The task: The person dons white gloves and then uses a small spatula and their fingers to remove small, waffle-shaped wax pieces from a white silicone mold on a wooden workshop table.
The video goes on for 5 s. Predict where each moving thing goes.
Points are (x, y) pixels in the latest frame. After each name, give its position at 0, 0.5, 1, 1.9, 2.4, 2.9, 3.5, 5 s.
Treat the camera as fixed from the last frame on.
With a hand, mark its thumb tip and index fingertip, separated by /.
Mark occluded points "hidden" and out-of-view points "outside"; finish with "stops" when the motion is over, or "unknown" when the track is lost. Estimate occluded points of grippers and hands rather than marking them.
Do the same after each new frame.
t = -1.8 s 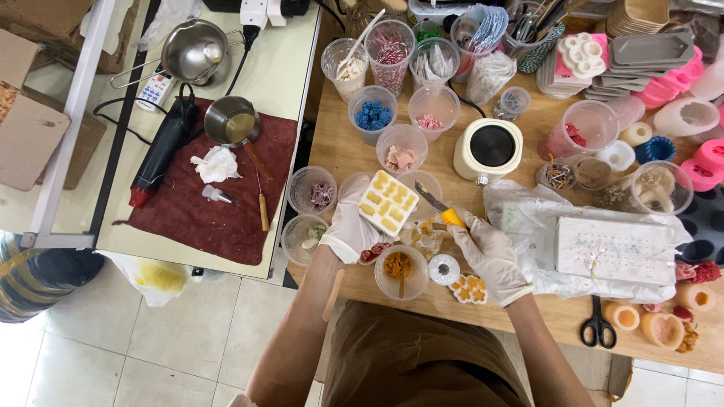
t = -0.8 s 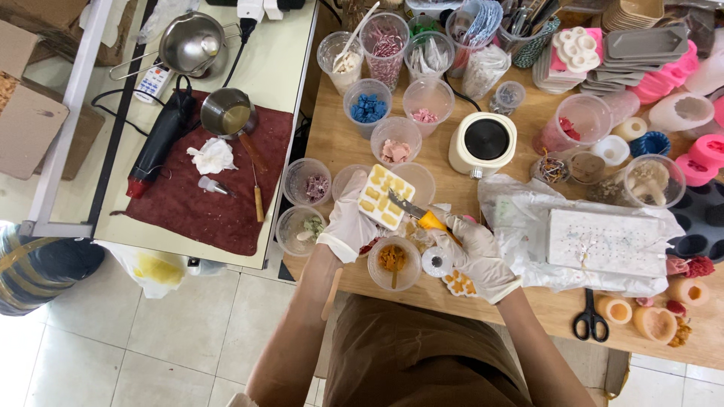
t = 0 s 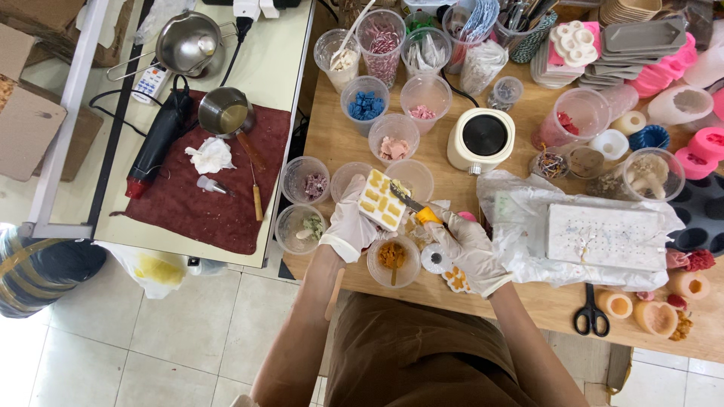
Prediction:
left hand: (363, 185)/(385, 184) (354, 182)/(381, 180) (363, 184)/(389, 183) (398, 221)/(396, 192) (400, 227)/(391, 195) (373, 187)/(393, 193) stops
right hand: (432, 230)/(426, 214) (445, 217)/(441, 222) (429, 228)/(434, 216) (427, 228)/(430, 214) (424, 220)/(429, 208) (426, 227)/(429, 216) (431, 230)/(432, 221) (426, 228)/(433, 217)

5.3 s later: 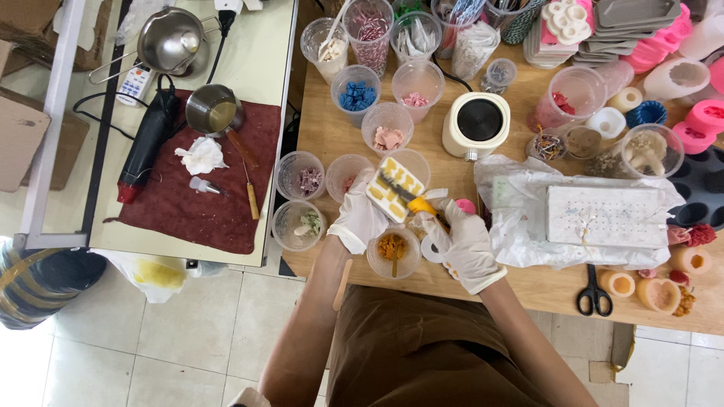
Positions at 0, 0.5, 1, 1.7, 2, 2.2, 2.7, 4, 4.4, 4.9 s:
white silicone mold: (394, 190) (386, 187) (378, 179) (381, 175) (381, 174) (375, 173) (369, 174) (371, 173) (369, 177) (400, 162)
yellow utility knife: (421, 206) (437, 195) (423, 210) (418, 213) (420, 208) (423, 205) (428, 199) (430, 202) (431, 210) (439, 212)
left hand: (383, 186)/(393, 177) (360, 172)/(390, 171) (347, 168)/(382, 160) (351, 166)/(386, 157) (349, 167)/(381, 155) (346, 168)/(373, 154) (336, 165)/(362, 149) (334, 164)/(361, 144) (331, 163)/(364, 144) (368, 137)/(404, 131)
right hand: (423, 218)/(429, 208) (444, 202)/(447, 206) (431, 221)/(433, 211) (417, 225)/(422, 207) (421, 223)/(426, 212) (426, 216)/(430, 208) (435, 210)/(429, 216) (427, 213)/(438, 215) (424, 219)/(450, 224) (430, 225)/(453, 215)

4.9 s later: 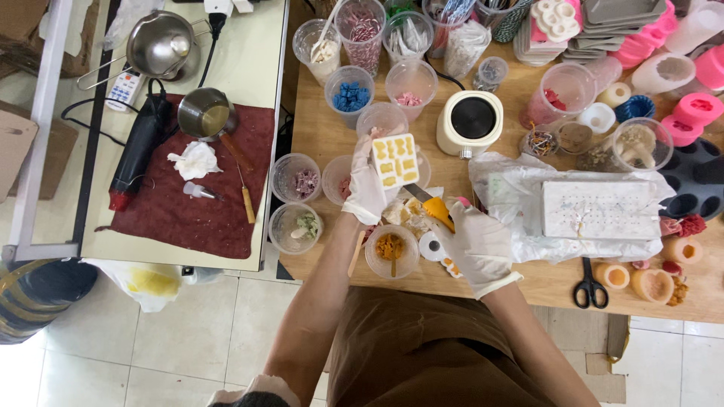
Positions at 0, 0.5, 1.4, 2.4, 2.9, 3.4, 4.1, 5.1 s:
white silicone mold: (396, 161) (382, 163) (380, 160) (383, 166) (388, 168) (378, 174) (387, 180) (366, 177)
yellow utility knife: (437, 209) (419, 217) (411, 217) (422, 199) (418, 194) (430, 202) (436, 211) (468, 228)
left hand: (364, 136)/(399, 130) (348, 153)/(379, 135) (344, 151)/(375, 127) (355, 146)/(378, 131) (356, 146)/(385, 135) (341, 152)/(379, 148) (356, 151)/(401, 151) (328, 156)/(371, 144)
right hand: (428, 222)/(451, 211) (421, 229)/(431, 218) (408, 230)/(417, 211) (425, 214)/(417, 210) (416, 206)/(422, 201) (428, 216)/(437, 204) (430, 226)/(453, 212) (457, 241)/(461, 238)

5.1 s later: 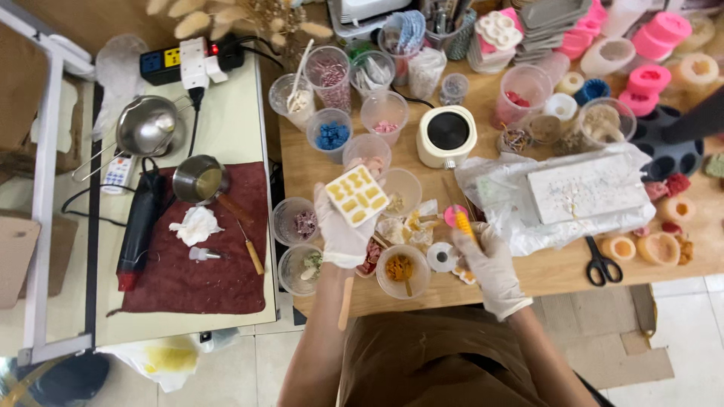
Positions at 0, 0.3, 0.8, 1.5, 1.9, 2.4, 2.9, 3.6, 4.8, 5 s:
white silicone mold: (358, 196) (335, 207) (347, 198) (494, 194) (460, 208) (428, 212) (497, 224) (597, 235) (596, 177) (610, 174)
yellow utility knife: (463, 223) (475, 236) (450, 215) (504, 192) stops
left hand: (319, 183)/(357, 165) (298, 195)/(336, 174) (309, 185)/(352, 164) (452, 173)/(479, 161) (469, 185)/(452, 163) (388, 181)/(382, 174) (479, 185)/(475, 187) (605, 187)/(609, 194) (578, 139)/(571, 149) (582, 138)/(578, 142)
right hand: (455, 237)/(459, 234) (478, 221)/(465, 234) (449, 232)/(463, 202) (526, 189)/(514, 187) (482, 192)/(474, 195) (447, 201)/(445, 202) (518, 204)/(508, 202) (618, 191)/(594, 199) (635, 155)/(652, 129) (607, 163)/(629, 134)

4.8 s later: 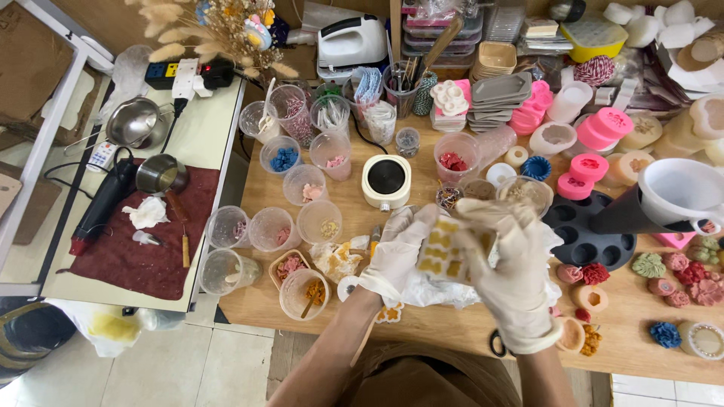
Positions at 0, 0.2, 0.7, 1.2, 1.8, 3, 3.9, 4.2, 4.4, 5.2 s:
white silicone mold: (448, 249) (447, 247) (435, 245) (425, 238) (444, 250) (437, 244) (439, 255) (437, 257) (437, 258) (445, 259)
small yellow wax piece: hidden hidden (433, 225) (481, 249) hidden hidden hidden hidden hidden hidden
small yellow wax piece: hidden hidden hidden hidden hidden (435, 218) (444, 228) (441, 229) (441, 230) (448, 227)
left hand: (432, 210)/(435, 219) (429, 210)/(436, 214) (421, 214)/(425, 212) (388, 205)/(408, 209) (423, 219)/(433, 215) (405, 220)/(417, 217) (420, 224)/(431, 214) (419, 226)/(429, 216) (418, 227)/(428, 219) (428, 230)/(432, 204)
right hand: (459, 234)/(463, 213) (443, 237)/(455, 214) (438, 233)/(450, 214) (488, 253)/(501, 253) (461, 230)/(453, 212) (513, 249)/(512, 241) (435, 240)/(449, 212) (438, 241)/(445, 214) (436, 240)/(446, 212) (453, 235)/(456, 214)

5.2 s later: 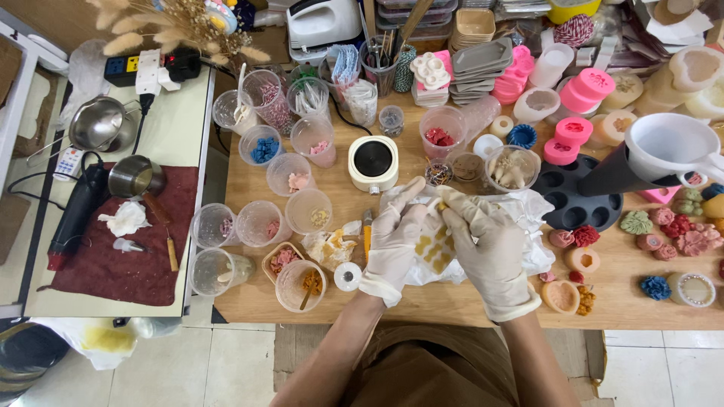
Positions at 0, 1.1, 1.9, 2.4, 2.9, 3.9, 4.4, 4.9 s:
white silicone mold: (439, 240) (400, 230) (382, 233) (396, 236) (437, 229) (444, 248) (441, 223) (434, 217)
small yellow wax piece: (441, 207) (486, 214) (486, 214) (486, 214) hidden hidden hidden hidden
left hand: (419, 212)/(421, 185) (369, 207)/(379, 200) (354, 213)/(365, 204) (364, 214)/(376, 206) (391, 207)/(409, 198) (421, 211)/(434, 212) (412, 209)/(427, 210) (404, 209)/(414, 203)
right hand: (445, 215)/(447, 193) (484, 236)/(500, 176) (508, 223)/(526, 156) (540, 218)/(559, 151) (488, 216)/(465, 210) (462, 221)/(456, 214) (418, 229)/(438, 210) (415, 237)/(429, 206)

